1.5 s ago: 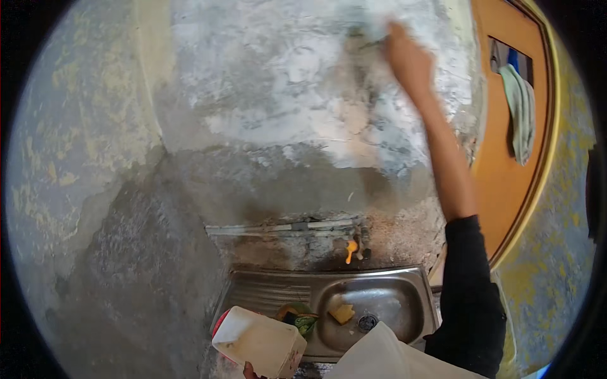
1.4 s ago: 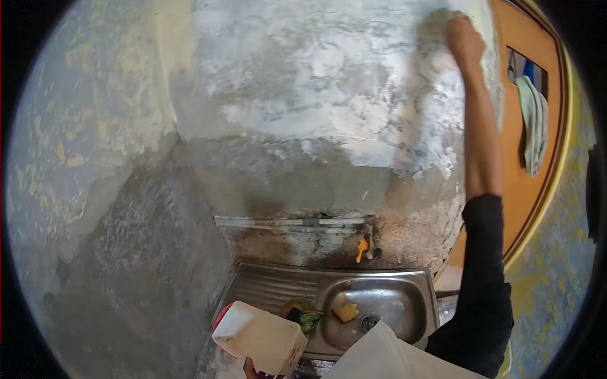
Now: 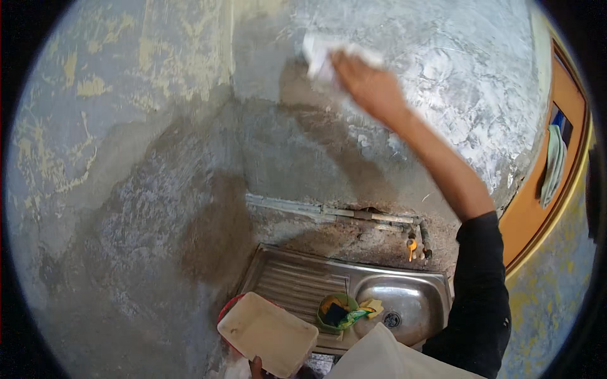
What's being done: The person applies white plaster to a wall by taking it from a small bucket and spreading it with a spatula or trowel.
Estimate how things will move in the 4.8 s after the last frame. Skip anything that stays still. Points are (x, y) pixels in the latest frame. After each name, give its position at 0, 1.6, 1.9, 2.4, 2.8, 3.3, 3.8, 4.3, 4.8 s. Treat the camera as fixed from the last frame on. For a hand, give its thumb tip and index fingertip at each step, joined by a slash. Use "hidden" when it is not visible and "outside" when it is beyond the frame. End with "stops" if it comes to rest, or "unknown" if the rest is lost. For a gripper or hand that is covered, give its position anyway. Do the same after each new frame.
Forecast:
white rectangular bucket with red handle: (267, 335) (353, 344) (354, 343) (352, 354) (339, 358) (305, 358) (274, 354) (269, 350) (256, 357)
flat white plaster spreader: (334, 57) (346, 351) (350, 354) (366, 342) (404, 263) (280, 94) (290, 101) (408, 123) (255, 113)
left hand: (260, 359)/(260, 351) (372, 370)/(322, 365) (371, 369)/(321, 363) (364, 378)/(318, 371) outside outside (280, 376)/(261, 369) outside/(248, 367) outside/(240, 374)
right hand: (348, 74)/(333, 53) (358, 352)/(352, 344) (353, 356)/(345, 349) (374, 330)/(362, 332) (421, 259)/(407, 259) (306, 100)/(282, 91) (308, 105)/(289, 98) (426, 129)/(400, 122) (265, 101)/(255, 97)

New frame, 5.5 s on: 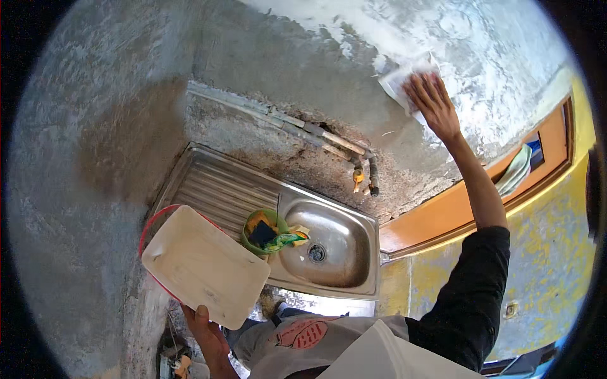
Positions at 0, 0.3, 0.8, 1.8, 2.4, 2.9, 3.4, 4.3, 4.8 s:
white rectangular bucket with red handle: (205, 266) (218, 267) (193, 273) (229, 256) (201, 267) (213, 257) (255, 251) (227, 267) (188, 281)
flat white plaster spreader: (411, 83) (461, 107) (463, 104) (466, 100) (419, 53) (364, 17) (475, 121) (383, 72) (357, 55)
left hand: (204, 308)/(185, 289) (211, 307)/(193, 286) (191, 312)/(174, 296) (219, 295)/(202, 273) (197, 305)/(183, 285) (206, 294)/(189, 279) (241, 287)/(227, 266) (211, 305)/(203, 279) (176, 326)/(173, 307)
right hand: (423, 103)/(406, 83) (478, 122)/(463, 102) outside (480, 116)/(466, 93) outside (388, 17)/(372, 6) (485, 135)/(476, 118) (384, 104)/(383, 90) unknown

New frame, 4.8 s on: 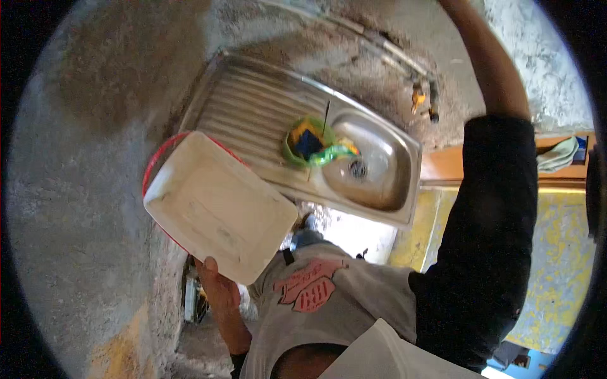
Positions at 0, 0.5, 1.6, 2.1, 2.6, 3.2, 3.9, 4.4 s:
white rectangular bucket with red handle: (219, 207) (220, 186) (240, 172) (230, 185) (227, 187) (277, 177) (287, 187) (249, 192)
flat white plaster spreader: outside outside (459, 42) hidden outside (472, 37) hidden outside
left hand: (208, 263)/(203, 237) (209, 239)/(199, 209) (225, 222)/(214, 192) (220, 230)/(208, 201) (219, 236)/(208, 214) (263, 225)/(255, 206) (277, 232)/(259, 205) (249, 237)/(230, 219)

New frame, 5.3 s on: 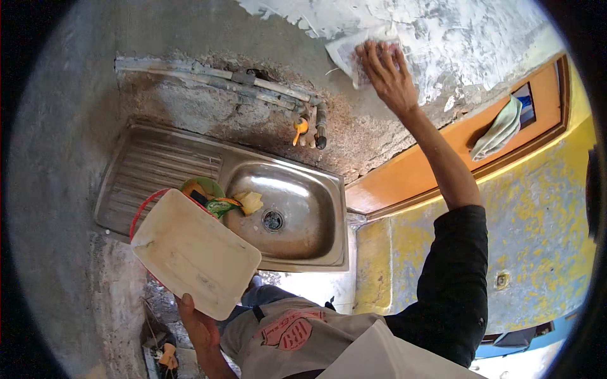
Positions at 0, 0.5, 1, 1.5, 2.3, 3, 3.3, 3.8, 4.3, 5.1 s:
white rectangular bucket with red handle: (195, 253) (171, 254) (120, 256) (120, 240) (105, 248) (99, 264) (122, 268) (160, 273) (198, 271) (196, 265)
flat white plaster spreader: (362, 55) (390, 10) (284, 35) (390, 85) outside outside outside (282, 23) (381, 85) (427, 120)
left hand: (184, 299)/(182, 279) (160, 299)/(163, 275) (107, 295)/(113, 272) (96, 277)/(110, 257) (90, 288)/(101, 268) (95, 304)/(96, 282) (120, 313)/(123, 296) (154, 319)/(159, 304) (197, 319)/(193, 296) (185, 312)/(182, 283)
right hand: (379, 71)/(363, 48) (389, 33)/(402, 19) (272, 61)/(292, 43) (367, 80)/(370, 85) outside outside outside (305, 17)/(278, 4) (395, 104)/(380, 84) (407, 123)/(413, 120)

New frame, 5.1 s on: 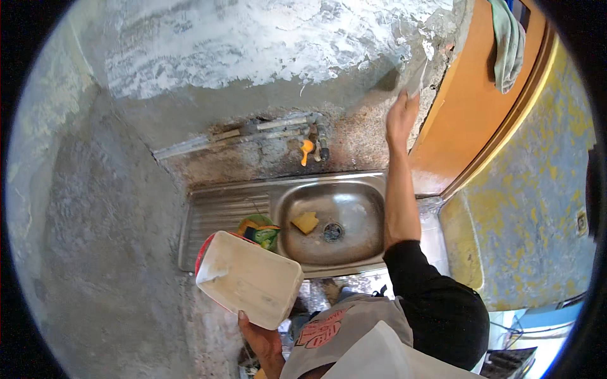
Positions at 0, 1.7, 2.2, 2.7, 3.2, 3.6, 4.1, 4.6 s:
white rectangular bucket with red handle: (249, 280) (213, 279) (241, 287) (260, 311) (284, 291) (290, 290) (268, 307) (231, 328)
flat white plaster spreader: (416, 78) (349, 48) (244, 84) (264, 296) (280, 301) (278, 289) (280, 283) (188, 214)
left hand: (239, 315)/(243, 296) (206, 307)/(212, 289) (243, 321)/(237, 308) (282, 333)/(248, 330) (307, 316)/(261, 318) (306, 312)/(261, 311) (278, 332)/(256, 329) (241, 358)/(232, 349)
right hand: (398, 93)/(405, 86) (337, 70)/(350, 58) (252, 105)/(254, 91) (277, 293)/(267, 279) (292, 306)/(282, 295) (289, 303)/(278, 297) (285, 273)/(281, 272) (197, 214)/(194, 210)

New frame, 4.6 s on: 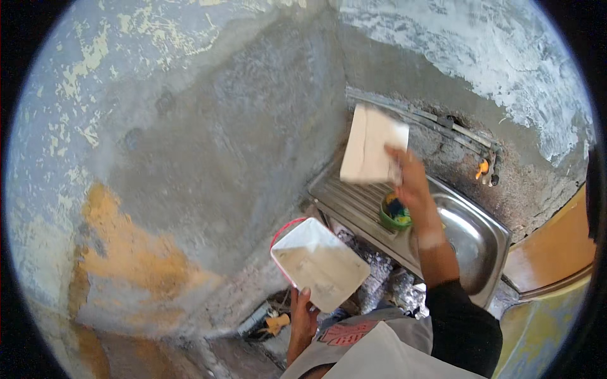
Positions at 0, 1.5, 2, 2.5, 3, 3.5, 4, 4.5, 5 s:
white rectangular bucket with red handle: (319, 263) (258, 271) (252, 278) (255, 277) (253, 267) (262, 272) (252, 274) (239, 289) (238, 296)
flat white plaster spreader: (375, 146) (329, 44) (304, 24) (334, 12) (305, 15) (330, 15) (308, 18) (196, 58) (323, 43)
left hand: (306, 292)/(298, 281) (252, 294)/(252, 290) (250, 301)/(254, 294) (251, 299)/(249, 298) (248, 292)/(256, 287) (256, 294)/(262, 288) (246, 299)/(254, 292) (233, 312)/(239, 307) (234, 320)/(244, 312)
right hand: (384, 150)/(380, 147) (329, 31)/(333, 33) outside (337, 5)/(339, 3) (300, 25)/(304, 16) (327, 15)/(330, 13) (302, 19)/(305, 17) (194, 74)/(197, 60) (318, 40)/(322, 42)

